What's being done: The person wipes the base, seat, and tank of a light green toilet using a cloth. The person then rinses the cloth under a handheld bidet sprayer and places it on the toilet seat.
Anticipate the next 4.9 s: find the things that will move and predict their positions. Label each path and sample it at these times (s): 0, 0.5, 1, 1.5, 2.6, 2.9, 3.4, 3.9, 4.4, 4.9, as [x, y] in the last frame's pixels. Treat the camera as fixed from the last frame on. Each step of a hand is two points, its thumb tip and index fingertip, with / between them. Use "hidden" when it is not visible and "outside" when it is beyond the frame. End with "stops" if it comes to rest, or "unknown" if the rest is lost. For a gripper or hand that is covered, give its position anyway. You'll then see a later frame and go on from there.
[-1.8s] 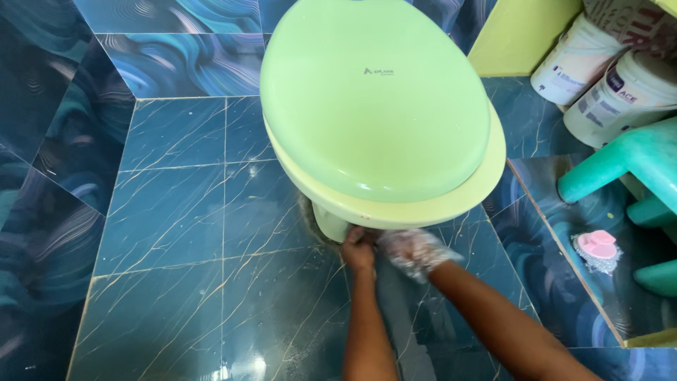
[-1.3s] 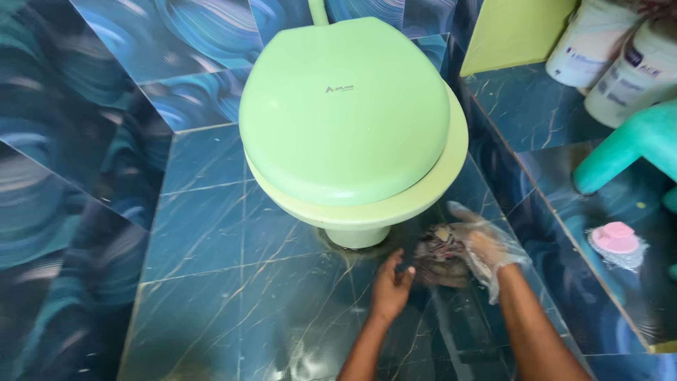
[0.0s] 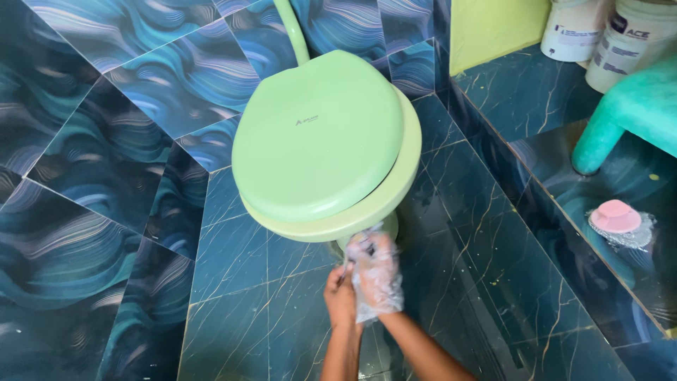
patterned cleaning cloth: [368, 246] [429, 183] [400, 220] [419, 172] [389, 217] [364, 235] [352, 239] [353, 236] [344, 242] [379, 225]
left hand: [351, 268]/[353, 267] [407, 216]/[408, 214] [385, 260]/[382, 254] [419, 200]/[414, 203] [367, 231]/[363, 229] [347, 239]/[341, 237] [320, 240]/[324, 235] [332, 243]/[336, 238] [318, 249]/[321, 242] [338, 222]/[339, 217]
right hand: [354, 246]/[362, 240] [430, 188]/[439, 172] [383, 235]/[392, 211] [423, 168]/[423, 149] [390, 209]/[396, 194] [370, 223]/[376, 211] [354, 231]/[353, 224] [372, 226]/[374, 223] [350, 244]/[356, 236] [374, 216]/[377, 209]

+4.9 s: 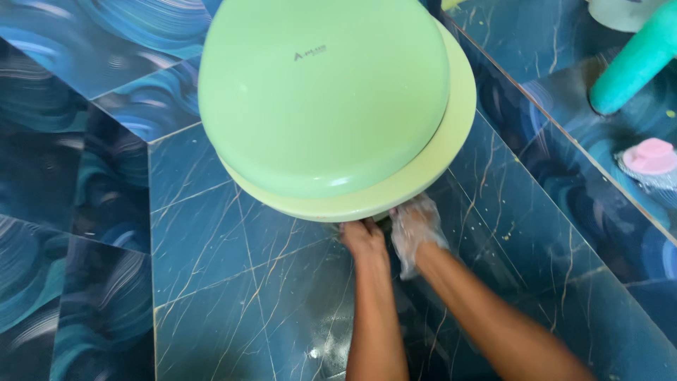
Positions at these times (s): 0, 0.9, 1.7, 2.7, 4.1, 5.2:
patterned cleaning cloth: [400, 210] hidden hidden hidden [261, 220] [238, 204]
left hand: [347, 210]/[347, 204] [344, 193]/[362, 176] [360, 221]/[365, 218] [374, 230]/[376, 229] [238, 202]/[234, 206] [267, 208]/[253, 199]
right hand: [397, 200]/[396, 191] [425, 184]/[413, 182] [390, 200]/[389, 195] [389, 203]/[387, 200] [286, 233]/[262, 204] [231, 201]/[201, 180]

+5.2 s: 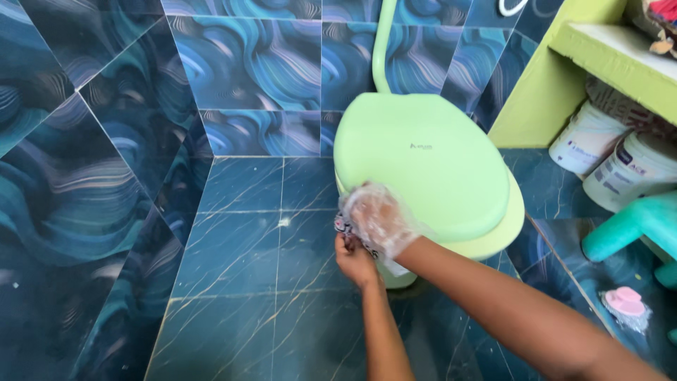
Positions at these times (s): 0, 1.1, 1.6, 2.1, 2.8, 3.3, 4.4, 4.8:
patterned cleaning cloth: [347, 224] [364, 232] [364, 229] [382, 229] [399, 276] [399, 273] [433, 276] [418, 271]
left hand: [356, 236]/[346, 226] [355, 239]/[362, 232] [345, 244]/[352, 236] [371, 245]/[375, 239] [395, 286]/[405, 284] [394, 272]/[390, 272] [414, 283]/[414, 281] [396, 271]/[399, 269]
right hand: [358, 219]/[346, 197] [329, 207]/[330, 196] [361, 241]/[361, 226] [371, 235]/[373, 226] [413, 274]/[423, 256] [424, 290]/[417, 271] [449, 278]/[441, 262] [445, 267]/[438, 265]

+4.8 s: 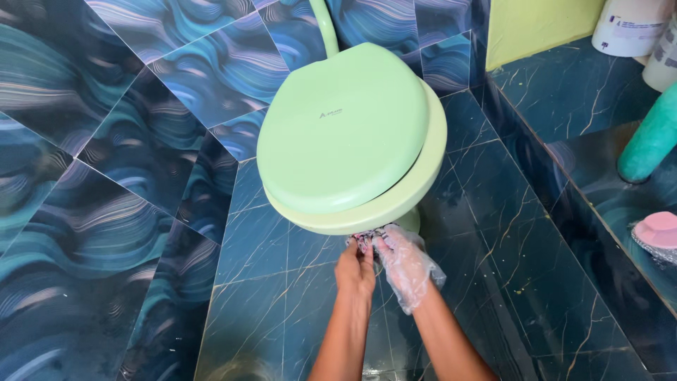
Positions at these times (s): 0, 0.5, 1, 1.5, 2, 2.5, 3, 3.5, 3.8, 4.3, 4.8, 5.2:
patterned cleaning cloth: [368, 239] [427, 211] [385, 247] [454, 175] [457, 97] [464, 134] [431, 230] [429, 198] [365, 272] [396, 236] [386, 257] [378, 273]
left hand: [351, 242]/[356, 239] [407, 222]/[409, 223] [366, 272]/[364, 269] [418, 215]/[430, 189] [451, 119]/[449, 120] [447, 155]/[456, 148] [410, 260]/[418, 246] [409, 238]/[408, 230] [350, 299]/[349, 295] [389, 230]/[385, 224] [390, 236]/[382, 233] [365, 266]/[365, 264]
right hand: [385, 233]/[383, 232] [440, 204]/[448, 190] [386, 235]/[397, 223] [440, 207]/[449, 175] [456, 117]/[453, 109] [459, 166]/[459, 155] [431, 249]/[427, 232] [422, 184]/[428, 172] [380, 249]/[384, 254] [404, 222]/[405, 219] [400, 235]/[404, 232] [378, 233]/[382, 231]

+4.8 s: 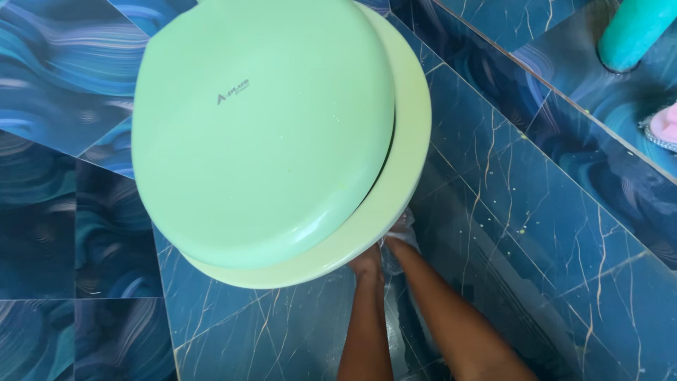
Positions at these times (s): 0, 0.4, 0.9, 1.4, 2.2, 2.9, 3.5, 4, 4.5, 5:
patterned cleaning cloth: [369, 252] [365, 271] hidden hidden hidden [390, 189] [392, 139] [412, 68] [322, 249] [263, 184]
left hand: [368, 228]/[357, 225] [349, 269]/[348, 265] [351, 234]/[350, 232] [339, 230]/[344, 224] [376, 219]/[378, 212] [366, 253]/[372, 210] [392, 192]/[386, 169] [434, 113]/[431, 109] [325, 298]/[327, 281] [212, 233]/[174, 182]
right hand: [376, 216]/[378, 211] [351, 225]/[354, 219] [398, 210]/[398, 207] [364, 206]/[362, 205] [454, 197]/[451, 198] [419, 186]/[407, 154] [407, 153]/[390, 142] [415, 90]/[401, 82] [350, 274]/[305, 249] [309, 130]/[288, 75]

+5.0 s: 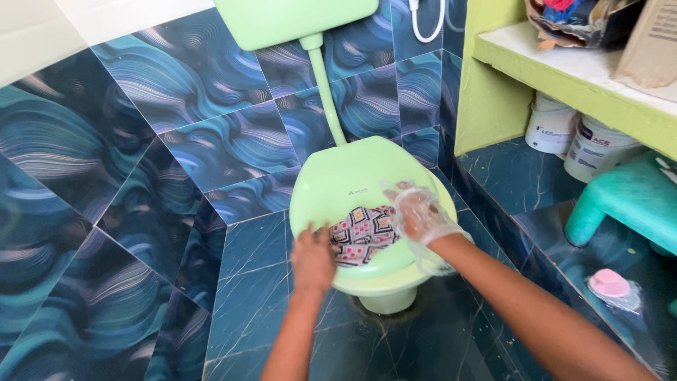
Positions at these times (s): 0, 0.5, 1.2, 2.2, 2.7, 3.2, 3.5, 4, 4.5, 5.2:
patterned cleaning cloth: [363, 235] [346, 173] [335, 189] [349, 194] [344, 143] [381, 137] [434, 111] [357, 144] [412, 180] [410, 136]
left hand: [332, 250]/[324, 222] [349, 183]/[343, 170] [332, 204]/[322, 191] [352, 227]/[344, 212] [350, 146]/[341, 143] [410, 143]/[409, 144] [440, 127]/[444, 124] [341, 165]/[340, 158] [416, 199]/[411, 189] [432, 136]/[424, 135]
right hand: [391, 217]/[389, 192] [358, 182]/[348, 166] [348, 204]/[330, 190] [344, 196]/[336, 182] [358, 143]/[350, 139] [401, 109]/[393, 110] [437, 93]/[432, 98] [362, 151]/[344, 147] [439, 171]/[408, 174] [444, 136]/[441, 140]

